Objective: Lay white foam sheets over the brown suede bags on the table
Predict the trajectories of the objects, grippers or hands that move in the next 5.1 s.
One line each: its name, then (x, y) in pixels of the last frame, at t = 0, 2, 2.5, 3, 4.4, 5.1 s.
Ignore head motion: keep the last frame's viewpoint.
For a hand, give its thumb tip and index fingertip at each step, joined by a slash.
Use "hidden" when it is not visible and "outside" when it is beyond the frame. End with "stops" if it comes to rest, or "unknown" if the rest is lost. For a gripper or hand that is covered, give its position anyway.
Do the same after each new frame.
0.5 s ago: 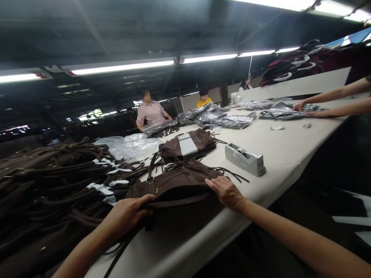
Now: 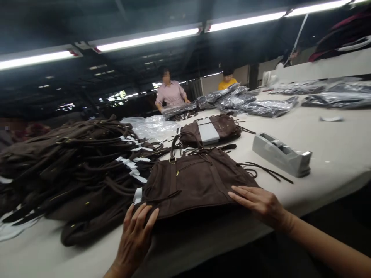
brown suede handbag: (198, 184) (193, 191) (200, 188) (200, 192) (195, 196) (206, 199)
right hand: (248, 200)/(230, 196) (258, 217)/(269, 196) (262, 227)/(259, 207) (266, 220)/(261, 215) (270, 224)/(267, 216) (183, 193)/(176, 184)

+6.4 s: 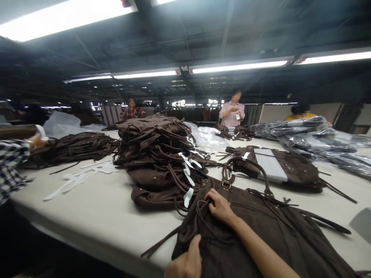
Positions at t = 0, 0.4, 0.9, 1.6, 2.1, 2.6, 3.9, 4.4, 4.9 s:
brown suede handbag: (255, 236) (259, 235) (267, 245) (255, 237) (254, 235) (253, 238) (259, 253) (253, 237) (271, 231)
left hand: (193, 247)/(200, 235) (200, 222)/(205, 206) (199, 234)/(202, 242) (185, 223)/(191, 225) (187, 226)/(193, 226) (185, 224)/(191, 235) (187, 230)/(179, 239) unknown
right hand: (213, 204)/(205, 201) (219, 204)/(216, 200) (225, 210)/(212, 204) (208, 192)/(206, 190) (210, 191)/(208, 195) (203, 191)/(203, 194) (206, 209)/(203, 194) (200, 218)/(196, 205) (243, 257)/(241, 248)

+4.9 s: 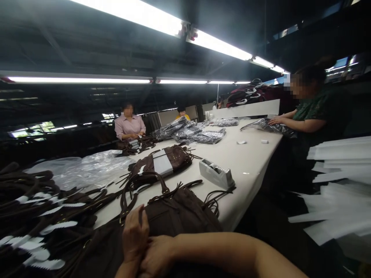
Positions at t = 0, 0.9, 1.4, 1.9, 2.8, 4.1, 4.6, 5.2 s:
brown suede handbag: (159, 230) (155, 240) (154, 244) (160, 239) (158, 242) (164, 235) (160, 239) (161, 239)
left hand: (145, 210)/(146, 204) (173, 221)/(176, 215) (184, 224)/(184, 207) (181, 202)/(179, 198) (174, 204)/(170, 197) (191, 196)/(183, 186) (192, 197)/(188, 187) (193, 194)/(194, 190)
right hand: outside (193, 210)/(195, 207) (183, 207)/(185, 210) (191, 221)/(184, 220) (187, 199)/(187, 205) (190, 198)/(190, 201) (187, 199)/(189, 200) (197, 215)/(200, 217)

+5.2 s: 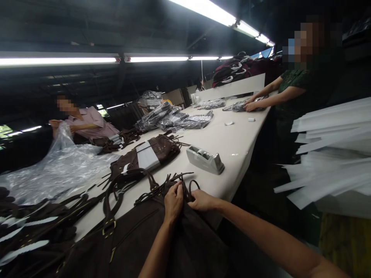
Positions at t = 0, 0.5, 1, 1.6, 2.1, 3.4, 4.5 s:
brown suede handbag: (148, 241) (150, 246) (152, 245) (148, 231) (147, 231) (156, 222) (153, 219)
left hand: (180, 186)/(182, 181) (185, 188)/(187, 185) (190, 194)/(190, 189) (185, 187)/(182, 181) (183, 188)/(181, 180) (192, 200)/(185, 187) (189, 197)/(183, 187)
right hand: (186, 207)/(190, 208) (195, 217)/(198, 220) (209, 247)/(201, 242) (193, 199)/(199, 196) (197, 206)/(197, 205) (187, 185)/(184, 187) (175, 179)/(173, 179)

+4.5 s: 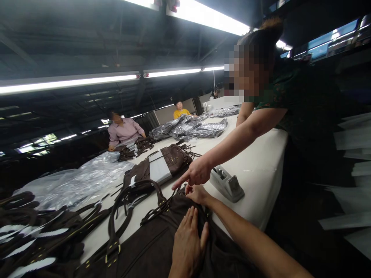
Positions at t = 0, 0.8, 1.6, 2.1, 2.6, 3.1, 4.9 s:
brown suede handbag: (162, 249) (167, 245) (171, 242) (169, 242) (163, 262) outside outside
left hand: (205, 224)/(197, 209) (203, 223)/(196, 210) (200, 223)/(196, 209) (201, 223)/(196, 211) (214, 232)/(199, 212) (228, 266)/(213, 231) (191, 247)/(197, 231)

